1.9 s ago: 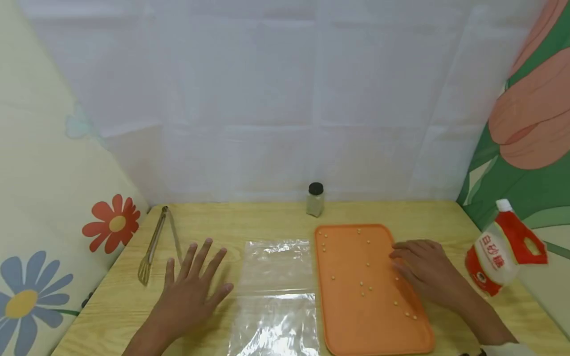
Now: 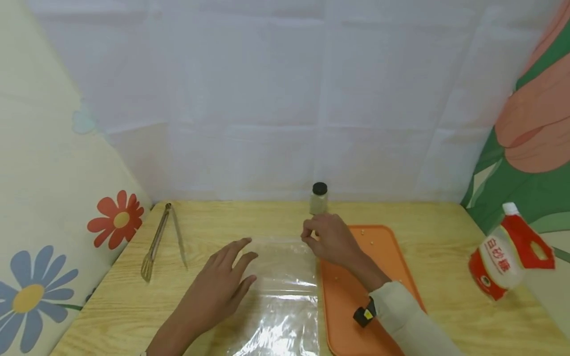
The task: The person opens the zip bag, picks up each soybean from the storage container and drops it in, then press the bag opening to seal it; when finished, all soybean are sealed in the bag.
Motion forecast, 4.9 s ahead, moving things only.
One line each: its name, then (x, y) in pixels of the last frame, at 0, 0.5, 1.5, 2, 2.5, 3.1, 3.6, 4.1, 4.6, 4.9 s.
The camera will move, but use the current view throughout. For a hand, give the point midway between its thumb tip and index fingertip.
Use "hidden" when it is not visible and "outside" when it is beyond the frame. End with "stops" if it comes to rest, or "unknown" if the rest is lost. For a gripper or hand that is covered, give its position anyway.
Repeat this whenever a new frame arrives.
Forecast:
clear plastic zip bag: (278, 299) (284, 303) (284, 303) (285, 307) (284, 308) (277, 312) (287, 310) stops
left hand: (239, 267) (259, 250) (256, 255) (257, 263) (259, 265) (262, 266) (265, 263) (264, 260) stops
right hand: (284, 238) (288, 246) (285, 247) (278, 258) (273, 259) (275, 267) (278, 258) (277, 259) (278, 256) (281, 255)

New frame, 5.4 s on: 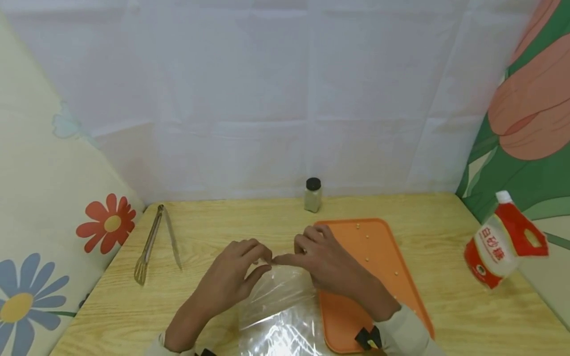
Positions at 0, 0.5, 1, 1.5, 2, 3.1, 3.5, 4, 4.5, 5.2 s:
soybean: (368, 259) (368, 259) (368, 259) (368, 259) (368, 259) (365, 259) (361, 243) (317, 248) hidden hidden
left hand: (254, 264) (248, 266) (232, 261) (233, 260) (231, 261) (231, 265) stops
right hand: (271, 258) (289, 259) (293, 251) (292, 248) (350, 229) (346, 257) (341, 241) (301, 245) (287, 257) (314, 258)

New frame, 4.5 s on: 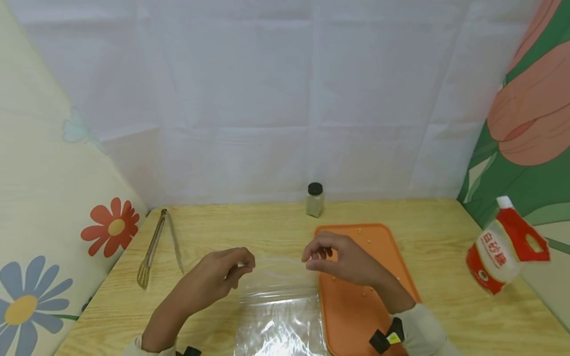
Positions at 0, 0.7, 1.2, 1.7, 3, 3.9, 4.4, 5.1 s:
soybean: (369, 241) (369, 241) (369, 241) (369, 241) (369, 241) (369, 241) (369, 242) (330, 241)
right hand: (289, 260) (315, 262) (313, 274) (311, 270) (309, 241) (349, 238) (349, 240) (313, 241)

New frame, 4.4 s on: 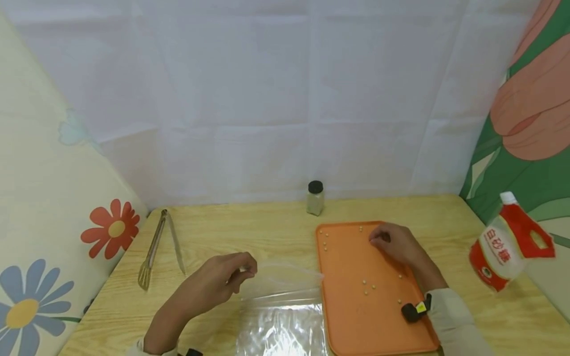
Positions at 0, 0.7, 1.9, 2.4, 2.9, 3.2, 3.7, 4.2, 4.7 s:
soybean: (371, 240) (330, 240) hidden hidden hidden hidden hidden hidden hidden
soybean: (364, 282) (364, 282) (364, 282) (364, 282) (360, 278) (353, 276) (317, 268) hidden hidden
right hand: (350, 238) (314, 240) (326, 247) (342, 277) (340, 275) (333, 271) (301, 262) (292, 269) (329, 247)

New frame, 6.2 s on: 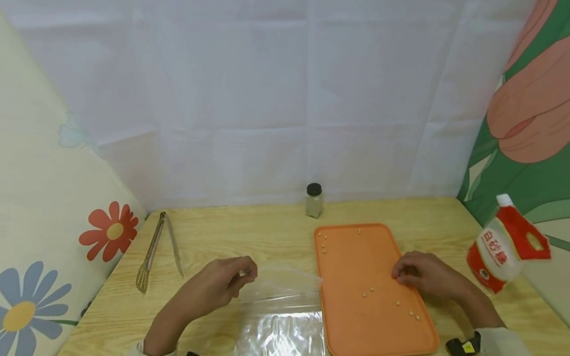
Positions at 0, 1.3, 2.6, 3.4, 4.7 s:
soybean: (396, 278) (353, 258) hidden hidden hidden
soybean: (372, 289) (372, 289) (372, 289) (372, 288) (319, 279)
right hand: (374, 276) (335, 257) (325, 264) (349, 284) (302, 275)

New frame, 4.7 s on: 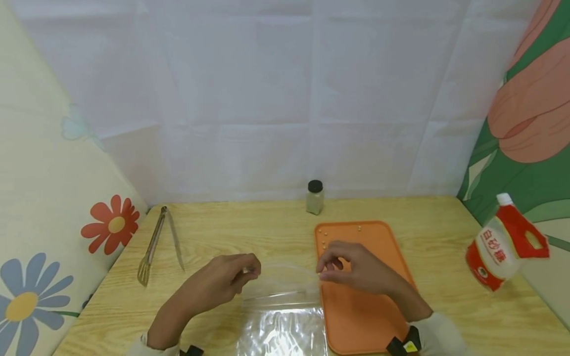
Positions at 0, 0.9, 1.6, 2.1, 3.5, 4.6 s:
soybean: (364, 291) (364, 291) (363, 290) (361, 289) (313, 280) hidden
right hand: (303, 270) (333, 265) (342, 286) (340, 286) (296, 276) (375, 293)

